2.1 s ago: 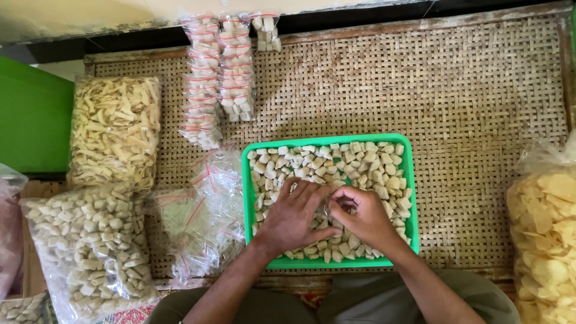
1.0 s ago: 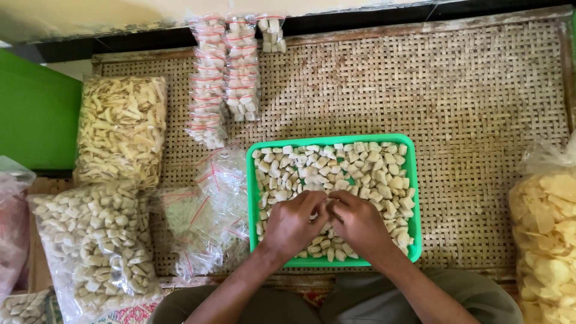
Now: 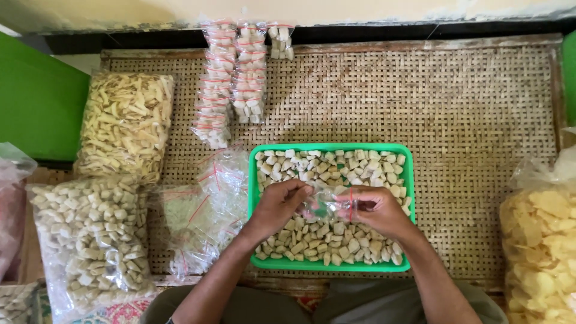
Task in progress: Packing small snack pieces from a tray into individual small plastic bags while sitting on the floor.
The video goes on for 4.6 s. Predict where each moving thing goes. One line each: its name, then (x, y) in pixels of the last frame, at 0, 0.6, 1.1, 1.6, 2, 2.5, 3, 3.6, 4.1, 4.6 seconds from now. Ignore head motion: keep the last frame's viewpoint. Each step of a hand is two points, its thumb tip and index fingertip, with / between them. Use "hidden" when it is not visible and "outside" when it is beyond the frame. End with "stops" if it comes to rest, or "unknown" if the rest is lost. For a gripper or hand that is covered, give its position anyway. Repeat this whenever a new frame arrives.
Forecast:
small clear zip bag with red seal: (328, 203) (336, 212) (322, 201) (321, 200) (326, 203) (328, 201) (332, 192) (328, 183) (310, 169) (314, 170)
pale pillow-shaped snack piece: hidden hidden hidden hidden hidden (322, 211) (328, 196) hidden hidden hidden
left hand: (308, 190)/(313, 194) (337, 226)/(339, 188) (331, 208)/(322, 179) (331, 208)/(323, 178) (330, 208)/(328, 184) (313, 190)/(297, 151) (312, 187)/(325, 186) (311, 188)/(318, 183) (300, 179)/(301, 171) (305, 182)/(306, 170)
right hand: (342, 217)/(338, 198) (328, 221)/(328, 217) (377, 192)/(375, 185) (356, 204)/(359, 198) (322, 209)/(324, 205) (345, 211)/(329, 201) (352, 202)/(340, 203) (368, 188)/(359, 180) (352, 204)/(352, 192) (348, 204)/(354, 199)

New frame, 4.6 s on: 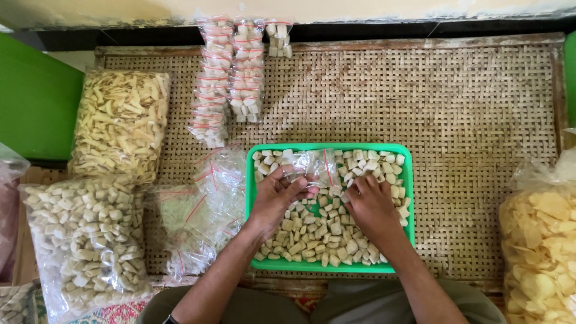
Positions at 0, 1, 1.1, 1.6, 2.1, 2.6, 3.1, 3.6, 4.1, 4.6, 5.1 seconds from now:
small clear zip bag with red seal: (311, 169) (321, 186) (322, 186) (325, 191) (324, 196) (324, 198) (325, 194) (328, 195) (318, 195) (302, 175) (294, 170)
pale pillow-shaped snack piece: hidden (334, 192) (336, 191) (329, 201) (328, 202) (325, 193) (327, 192) (318, 192) hidden hidden hidden
left hand: (302, 181)/(303, 169) (318, 195)/(317, 188) (315, 190)/(311, 189) (315, 188)/(310, 191) (320, 192)/(321, 184) (326, 198)/(325, 183) (325, 205)/(326, 183) (324, 205)/(325, 183) (314, 189)/(325, 184) (282, 166)/(295, 164) (250, 158)/(284, 160)
right hand: (345, 203)/(351, 199) (343, 199)/(347, 188) (345, 201)/(349, 190) (344, 206)/(342, 204) (343, 208)/(333, 188) (333, 202)/(330, 188) (332, 199)/(333, 185) (340, 199)/(328, 195) (340, 197)/(330, 194) (347, 193)/(342, 186) (324, 205)/(320, 192)

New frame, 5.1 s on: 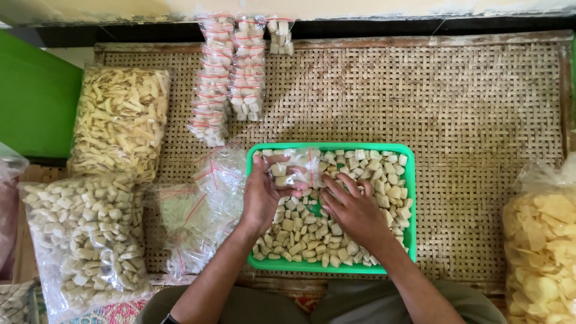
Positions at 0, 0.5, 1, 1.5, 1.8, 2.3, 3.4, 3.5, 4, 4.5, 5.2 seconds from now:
small clear zip bag with red seal: (295, 168) (286, 163) (284, 163) (290, 168) (298, 170) (306, 174) (313, 195) (312, 196) (320, 197) (319, 199) (316, 199)
left hand: (251, 156)/(285, 158) (239, 155)/(277, 156) (237, 153)/(277, 154) (245, 155)/(284, 158) (256, 158)/(292, 162) (284, 167)/(297, 165) (320, 197)/(319, 188) (319, 195)/(317, 187) (325, 199)/(331, 195) (320, 199)/(326, 190) (314, 195)/(324, 188)
right hand: (325, 204)/(322, 191) (323, 205)/(315, 194) (314, 209)/(304, 200) (320, 212)/(301, 204) (314, 209)/(308, 207) (313, 210)/(307, 200) (334, 200)/(331, 194) (333, 204)/(329, 191) (339, 191)/(335, 186) (336, 195)/(322, 192) (332, 202)/(320, 198)

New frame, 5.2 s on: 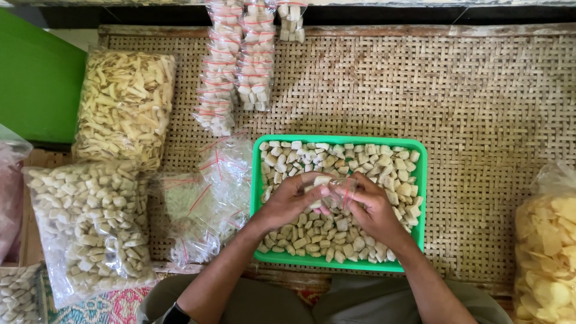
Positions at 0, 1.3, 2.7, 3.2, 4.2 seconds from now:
small clear zip bag with red seal: (328, 192) (318, 173) (330, 193) (329, 198) (333, 201)
left hand: (327, 188)/(336, 180) (304, 165)/(315, 164) (328, 186)/(336, 177) (332, 197)/(338, 183) (335, 211)/(341, 184)
right hand: (344, 195)/(332, 191) (380, 173)/(386, 168) (347, 199)/(336, 189) (338, 207)/(332, 198) (341, 212)/(339, 212)

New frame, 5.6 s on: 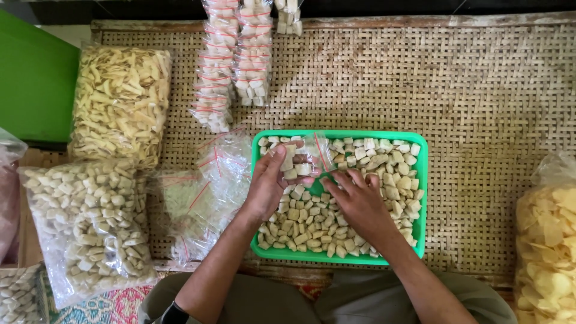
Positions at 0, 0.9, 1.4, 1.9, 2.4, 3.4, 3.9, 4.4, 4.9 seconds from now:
small clear zip bag with red seal: (305, 159) (309, 165) (313, 169) (322, 178) (318, 182) (322, 183) (320, 188) (295, 168) (297, 164)
pale pillow-shaped snack piece: hidden (334, 183) (354, 168) (344, 177) (336, 181) hidden hidden hidden hidden
left hand: (280, 147)/(299, 144) (308, 167)/(312, 155) (310, 169)/(314, 160) (318, 184)/(322, 172) (325, 182)/(323, 168) (331, 186)/(326, 167) (328, 192)/(328, 170) (306, 166)/(300, 150) (305, 162)/(300, 151)
right hand: (338, 192)/(324, 180) (340, 190)/(338, 175) (360, 178)/(359, 161) (342, 183)/(343, 165) (340, 187)/(337, 171) (338, 185)/(335, 179) (339, 191)/(332, 193) (364, 175)/(358, 168) (332, 195)/(322, 183)

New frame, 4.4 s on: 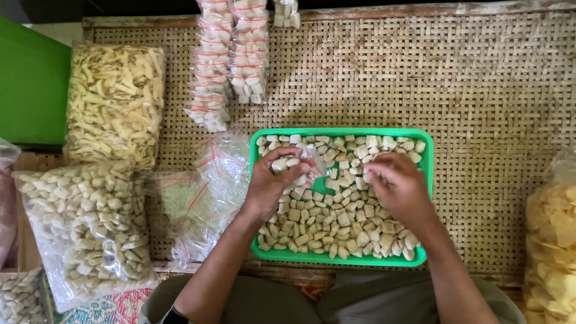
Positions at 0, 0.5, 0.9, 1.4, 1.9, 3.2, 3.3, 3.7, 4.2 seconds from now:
small clear zip bag with red seal: (298, 168) (299, 164) (307, 169) (311, 176) (321, 186) (299, 166) (299, 166) (299, 164) (296, 167)
pale pillow-shaped snack piece: hidden hidden hidden (356, 174) (339, 183) hidden hidden hidden hidden
left hand: (309, 166)/(303, 149) (308, 162)/(303, 149) (283, 146)/(305, 148) (311, 169)/(314, 158) (323, 185)/(325, 172) (296, 160)/(296, 148) (292, 159)/(294, 148) (289, 160)/(292, 151) (295, 164)/(297, 150)
right hand: (369, 174)/(364, 167) (336, 194)/(326, 182) (333, 196)/(333, 187) (359, 185)/(362, 173) (345, 189)/(350, 179) (328, 212)/(319, 205) (324, 216)/(313, 206) (327, 206)/(321, 198) (319, 180)/(317, 172)

